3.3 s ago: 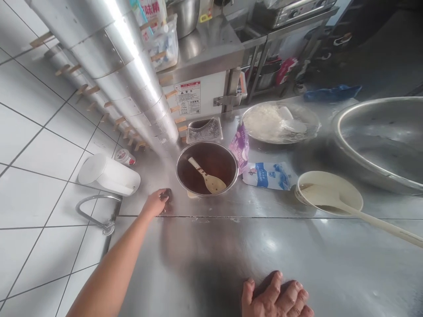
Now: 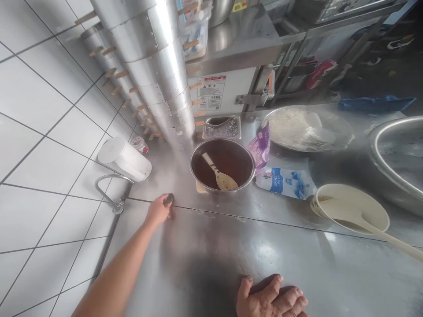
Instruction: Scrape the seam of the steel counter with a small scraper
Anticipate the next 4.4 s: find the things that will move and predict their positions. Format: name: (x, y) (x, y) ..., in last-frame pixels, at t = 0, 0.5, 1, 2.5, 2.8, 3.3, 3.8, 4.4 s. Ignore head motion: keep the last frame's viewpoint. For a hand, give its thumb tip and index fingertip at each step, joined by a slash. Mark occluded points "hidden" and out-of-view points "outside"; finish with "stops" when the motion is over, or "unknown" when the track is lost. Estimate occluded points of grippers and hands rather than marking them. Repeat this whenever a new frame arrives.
small metal scraper: (169, 200) (164, 200) (164, 213) (185, 223) (190, 229) (195, 227) (200, 222) (205, 224)
left hand: (168, 200)/(168, 194) (162, 201)/(163, 195) (163, 222)/(165, 213) (184, 225)/(186, 216) (189, 230)/(190, 219) (195, 230)/(195, 219) (200, 231)/(200, 218) (205, 234)/(205, 221)

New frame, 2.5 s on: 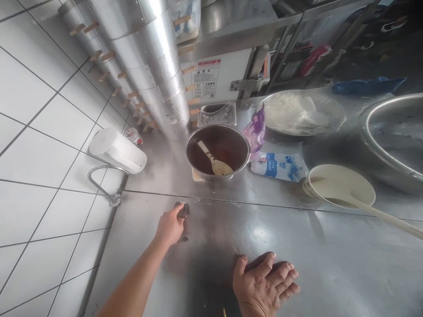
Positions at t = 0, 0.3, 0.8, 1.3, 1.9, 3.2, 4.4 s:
small metal scraper: (184, 211) (190, 217) (194, 214) (199, 210) (204, 211) (236, 227) (249, 234)
left hand: (183, 214)/(185, 205) (188, 217)/(189, 207) (194, 217)/(194, 207) (199, 217)/(199, 206) (204, 220)/(204, 208) (235, 229)/(236, 214) (242, 241)/(245, 223)
right hand: (246, 258)/(275, 257) (246, 258)/(276, 257) (248, 259)/(277, 258) (248, 260)/(277, 259) (248, 260)/(277, 259) (251, 264)/(279, 261) (252, 267)/(279, 263)

